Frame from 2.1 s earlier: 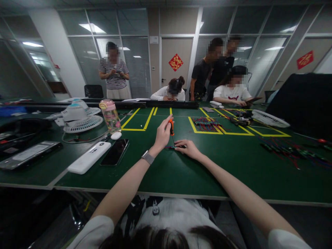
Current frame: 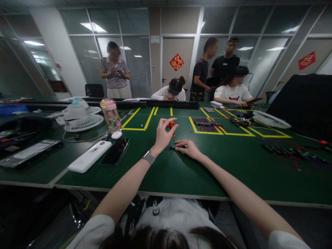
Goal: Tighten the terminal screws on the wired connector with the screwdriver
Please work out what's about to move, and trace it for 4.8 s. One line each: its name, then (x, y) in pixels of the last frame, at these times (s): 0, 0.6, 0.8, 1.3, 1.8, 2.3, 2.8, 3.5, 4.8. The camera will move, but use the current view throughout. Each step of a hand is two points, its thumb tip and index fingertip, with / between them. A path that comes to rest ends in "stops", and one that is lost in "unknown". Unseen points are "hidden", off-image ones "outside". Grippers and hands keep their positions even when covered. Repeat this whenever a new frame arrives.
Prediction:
left hand: (176, 125)/(176, 119) (171, 123)/(175, 115) (176, 125)/(176, 119) (175, 124)/(176, 118) (174, 124)/(176, 118) (172, 123)/(176, 116) (169, 122)/(174, 117) (175, 124)/(176, 118) (173, 123)/(175, 115)

